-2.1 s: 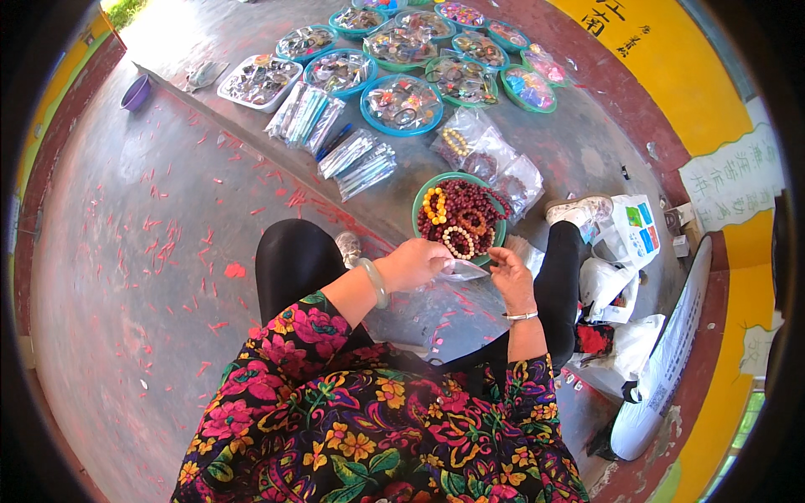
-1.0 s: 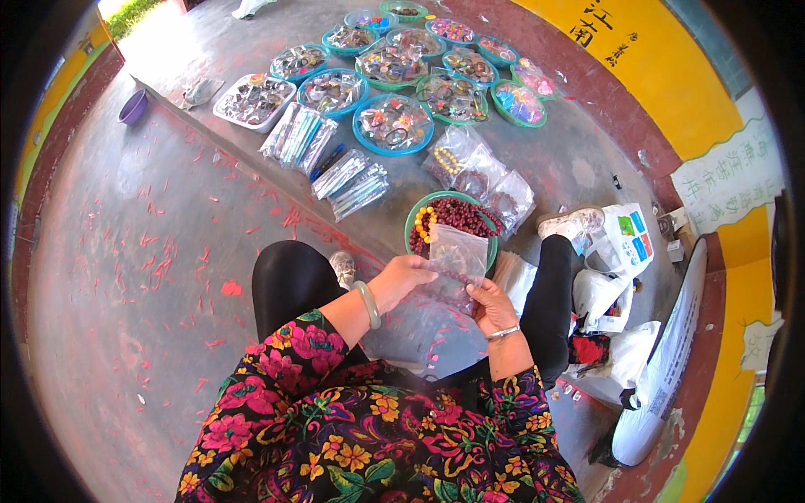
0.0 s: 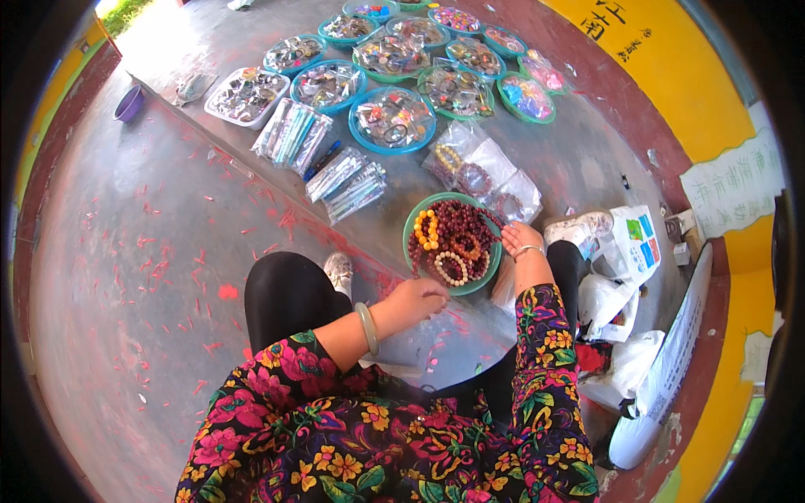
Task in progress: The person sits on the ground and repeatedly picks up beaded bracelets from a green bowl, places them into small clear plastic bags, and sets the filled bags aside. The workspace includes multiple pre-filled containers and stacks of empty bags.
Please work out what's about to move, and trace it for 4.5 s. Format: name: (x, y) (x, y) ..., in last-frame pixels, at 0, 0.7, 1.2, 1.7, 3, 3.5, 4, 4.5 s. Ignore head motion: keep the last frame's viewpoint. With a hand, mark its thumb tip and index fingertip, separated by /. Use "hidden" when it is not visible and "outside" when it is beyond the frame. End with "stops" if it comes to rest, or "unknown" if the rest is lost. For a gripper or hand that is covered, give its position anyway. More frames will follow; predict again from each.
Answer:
small clear plastic bag: hidden hidden hidden hidden hidden hidden (499, 275) (445, 286)
left hand: (442, 301)/(447, 301) (432, 298)/(433, 297) stops
right hand: (516, 221)/(514, 222) (501, 280)/(509, 287) (502, 282)/(512, 286) (492, 288)/(500, 283) (499, 299)/(502, 302) (492, 302)/(496, 306) (497, 289)/(496, 293) (450, 304)/(451, 303)

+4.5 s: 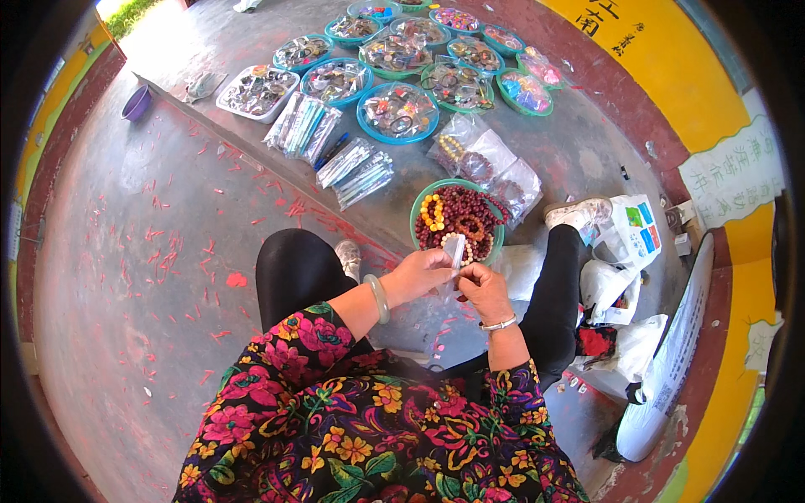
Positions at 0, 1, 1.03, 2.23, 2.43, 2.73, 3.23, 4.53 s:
small clear plastic bag: (452, 262) (454, 267) (454, 267) (433, 266) (432, 264) (438, 268) (432, 265) (445, 284)
dark red bead bracelet: (496, 209) (496, 209) (496, 209) (496, 209) (496, 209) (506, 212) (508, 231) (452, 287)
left hand: (453, 272)/(452, 272) (444, 270)/(440, 267) (443, 270)/(440, 265) (437, 283)/(432, 283) (435, 286)/(431, 285) (436, 287)/(435, 287) (430, 280)/(426, 280) (440, 275)/(437, 276)
right hand: (457, 279)/(457, 279) (466, 274)/(466, 276) (465, 276)/(467, 277) (498, 232)/(500, 234) (500, 219)/(504, 224) (504, 220)/(509, 221) (520, 232)/(521, 224) (459, 294)/(457, 280)

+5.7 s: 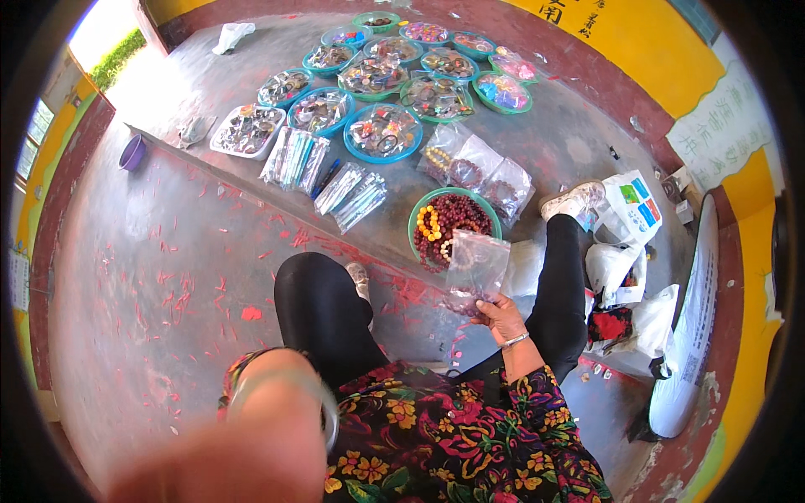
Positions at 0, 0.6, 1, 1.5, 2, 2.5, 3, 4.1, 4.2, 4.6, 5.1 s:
small clear plastic bag: (474, 270) (474, 273) (478, 275) (478, 275) (477, 275) (479, 273) (477, 272) (472, 181) (465, 162) (448, 146) (448, 146)
dark red bead bracelet: (465, 299) (463, 298) (469, 299) (471, 300) (470, 301) (472, 298) (471, 296) (461, 193) (454, 174) (441, 152) (441, 152)
left hand: (327, 468)/(362, 452) outside outside outside unknown
right hand: (479, 303)/(476, 295) (478, 301)/(474, 295) (479, 301)/(476, 295) (481, 300)/(478, 293) (480, 300)/(477, 293) (484, 299)/(480, 292) (488, 297)/(485, 290) (480, 184)/(476, 182) (472, 168)/(468, 166) (485, 177)/(480, 182) (521, 284)/(520, 282)

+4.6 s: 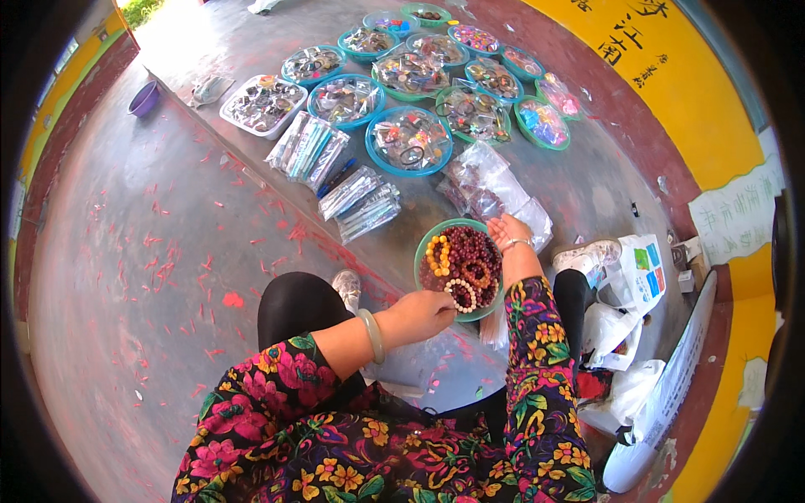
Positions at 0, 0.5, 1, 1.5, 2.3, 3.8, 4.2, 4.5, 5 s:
small clear plastic bag: hidden hidden hidden (528, 308) (492, 289) (449, 323) (464, 323) (457, 324) (452, 318)
left hand: (453, 315)/(447, 313) (426, 338)/(418, 331) (416, 325)/(412, 321) (414, 326)/(413, 324) (446, 295)/(449, 291) (439, 318)/(446, 312) (443, 318)/(448, 315) (436, 316)/(445, 311) (436, 313)/(430, 313)
right hand: (503, 212)/(497, 215) (515, 329)/(513, 327) (500, 330)/(501, 331) (527, 320)/(525, 320) (499, 312)/(498, 309) (460, 334)/(465, 335) (483, 324)/(489, 318) (476, 330)/(477, 320) (479, 298)/(483, 292)

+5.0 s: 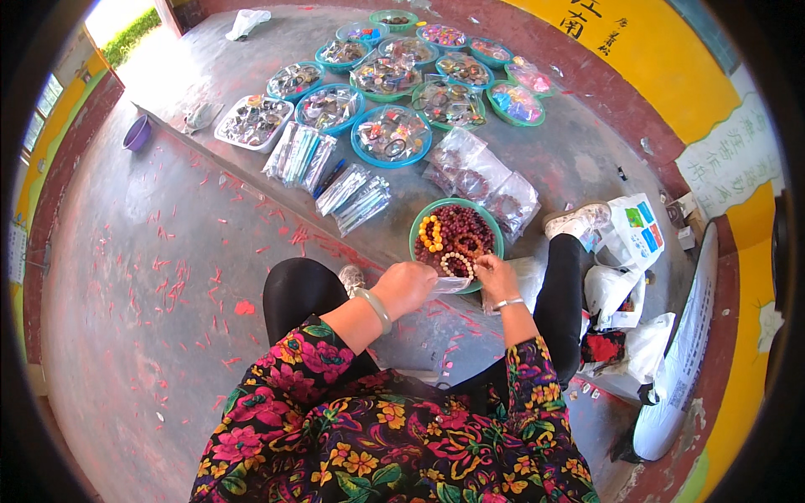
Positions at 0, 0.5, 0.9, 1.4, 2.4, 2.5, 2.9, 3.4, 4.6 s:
small clear plastic bag: (449, 285) (443, 284) (444, 290) (446, 299) (456, 298) (457, 299) (453, 271) (449, 277) (480, 173)
orange-brown bead bracelet: (468, 245) (468, 245) (478, 264) (455, 288) (454, 302) (453, 310) (452, 301) (447, 301) (473, 179)
left hand: (432, 282)/(427, 283) (427, 277)/(423, 279) (429, 284)/(424, 285) (436, 284)/(435, 284) (443, 291)/(447, 293) (443, 282)/(449, 288) (432, 242)/(446, 248) (445, 286)/(449, 280) (457, 291)/(461, 289)
right hand: (475, 269)/(478, 263) (474, 254)/(477, 247) (489, 271)/(491, 257) (470, 296)/(467, 282) (466, 318)/(456, 281) (458, 322)/(448, 294) (470, 293)/(460, 280) (468, 291)/(460, 278) (501, 200)/(499, 201)

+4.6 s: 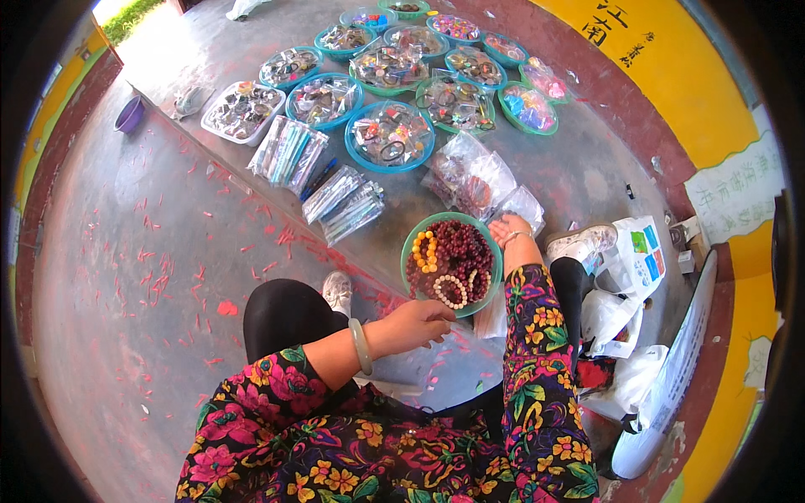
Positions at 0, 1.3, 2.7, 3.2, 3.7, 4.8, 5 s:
small clear plastic bag: hidden hidden (437, 297) (439, 307) (438, 297) (433, 326) (433, 328)
left hand: (447, 326)/(453, 321) (428, 309)/(431, 311) (446, 312)/(448, 313) (440, 305)/(447, 310) (445, 312)/(444, 318) (408, 333)/(422, 321) (413, 330)/(417, 324)
right hand: (502, 214)/(499, 214) (489, 318)/(494, 318) (453, 325)/(459, 323) (460, 326)/(462, 321) (445, 324)/(451, 315) (453, 330)/(454, 327) (453, 328)/(455, 325)

